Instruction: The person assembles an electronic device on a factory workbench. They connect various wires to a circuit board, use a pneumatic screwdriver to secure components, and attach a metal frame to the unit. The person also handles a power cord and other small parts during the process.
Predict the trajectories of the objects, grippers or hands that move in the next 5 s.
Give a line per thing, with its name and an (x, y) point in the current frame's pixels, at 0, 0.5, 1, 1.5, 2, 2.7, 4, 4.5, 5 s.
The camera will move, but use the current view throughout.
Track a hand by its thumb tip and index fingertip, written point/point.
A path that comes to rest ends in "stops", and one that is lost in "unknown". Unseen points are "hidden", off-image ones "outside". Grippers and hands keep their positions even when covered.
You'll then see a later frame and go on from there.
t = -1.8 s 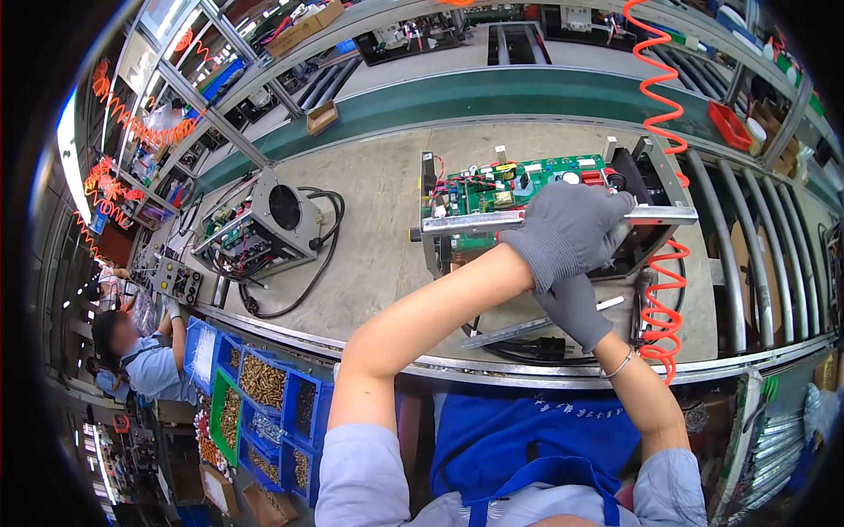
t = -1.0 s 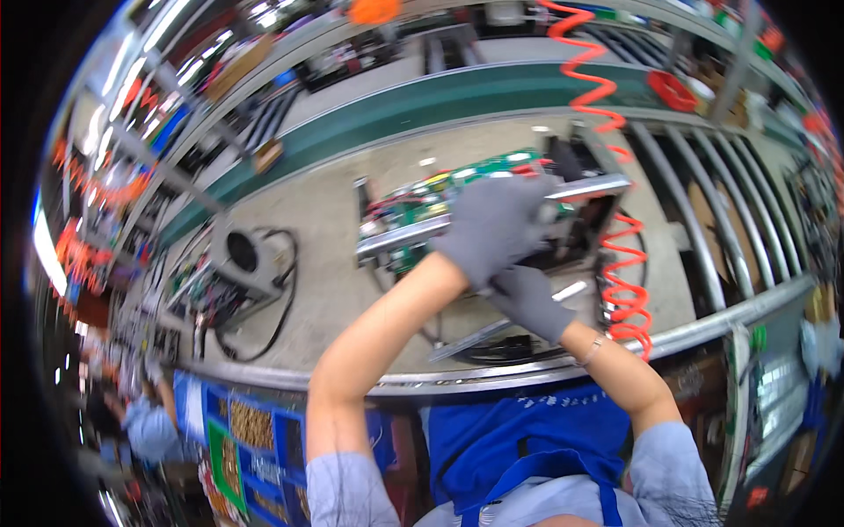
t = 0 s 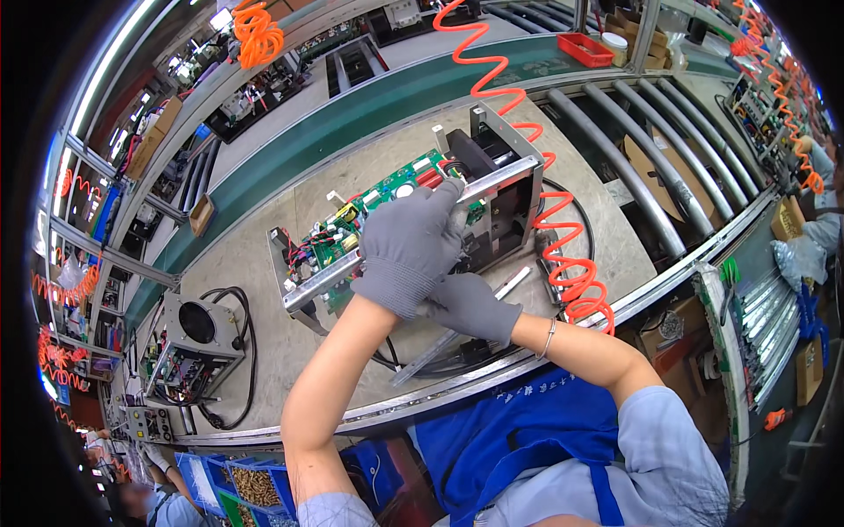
long silver metal rail: (414, 225) (390, 236) (391, 230) (395, 226) (387, 226) (399, 222) (437, 219) (438, 226) (448, 203)
open device chassis with green circuit board: (409, 227) (409, 227) (409, 227) (409, 227) (409, 227) (404, 234) (446, 212) (453, 214) (433, 206)
left hand: (458, 211)/(453, 189) (460, 213)/(447, 191) (366, 283)/(286, 265) (377, 278)/(283, 250) (365, 276)/(281, 251) (372, 278)/(285, 259) (353, 294)/(316, 253) (354, 296)/(322, 260) (345, 279)/(323, 255)
right hand: (412, 312)/(429, 299) (466, 194)/(458, 177) (428, 218)/(427, 195) (432, 223)/(430, 199) (428, 220)/(426, 196) (432, 226)/(432, 205) (473, 216)/(475, 191) (478, 214)/(480, 193) (460, 221)/(465, 190)

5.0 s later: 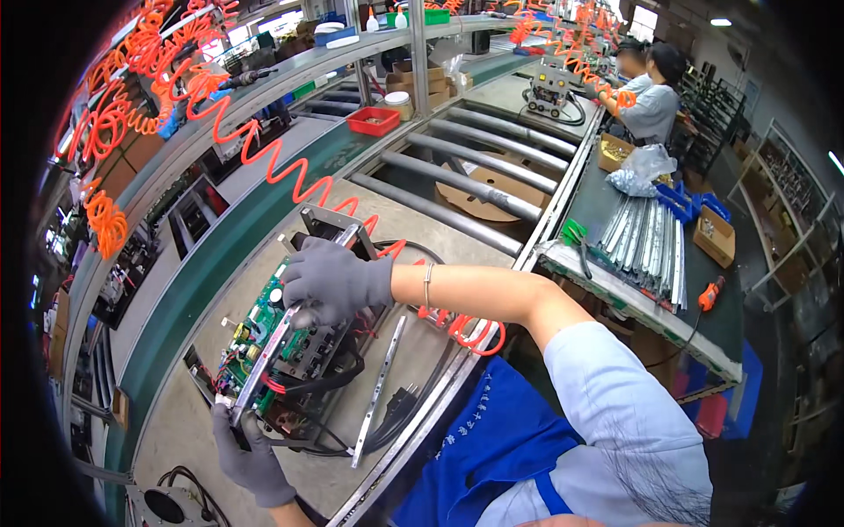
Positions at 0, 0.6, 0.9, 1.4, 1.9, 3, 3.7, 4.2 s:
long silver metal rail: (286, 324) (297, 309) (302, 309) (275, 350) (270, 355) stops
left hand: (244, 418)/(219, 405) (243, 425)/(213, 402) (245, 427)/(213, 404) (249, 427)/(209, 409) (244, 430)/(209, 413) stops
right hand: (300, 334)/(292, 308) (264, 408)/(248, 388) (264, 411)/(251, 389) (259, 410)/(246, 395) (257, 413)/(242, 398) stops

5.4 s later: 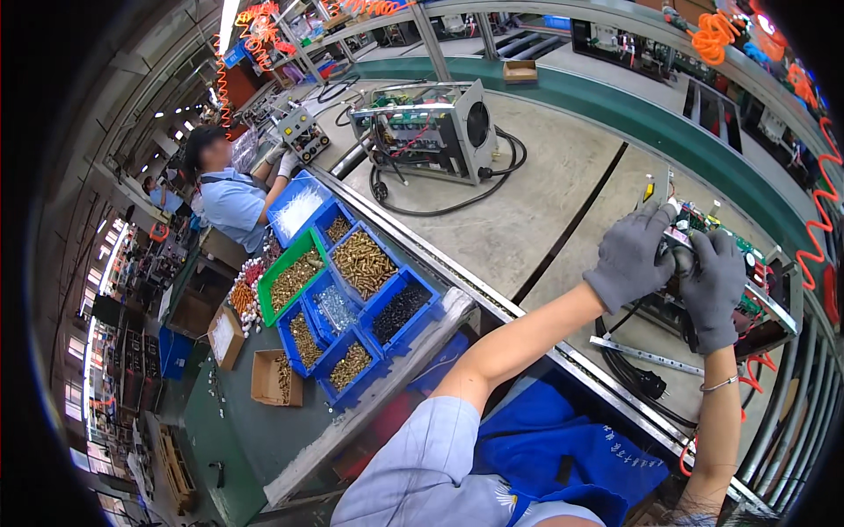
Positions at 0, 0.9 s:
left hand: (661, 249)/(668, 205) (678, 256)/(646, 191)
right hand: (680, 251)/(691, 236) (719, 279)/(734, 267)

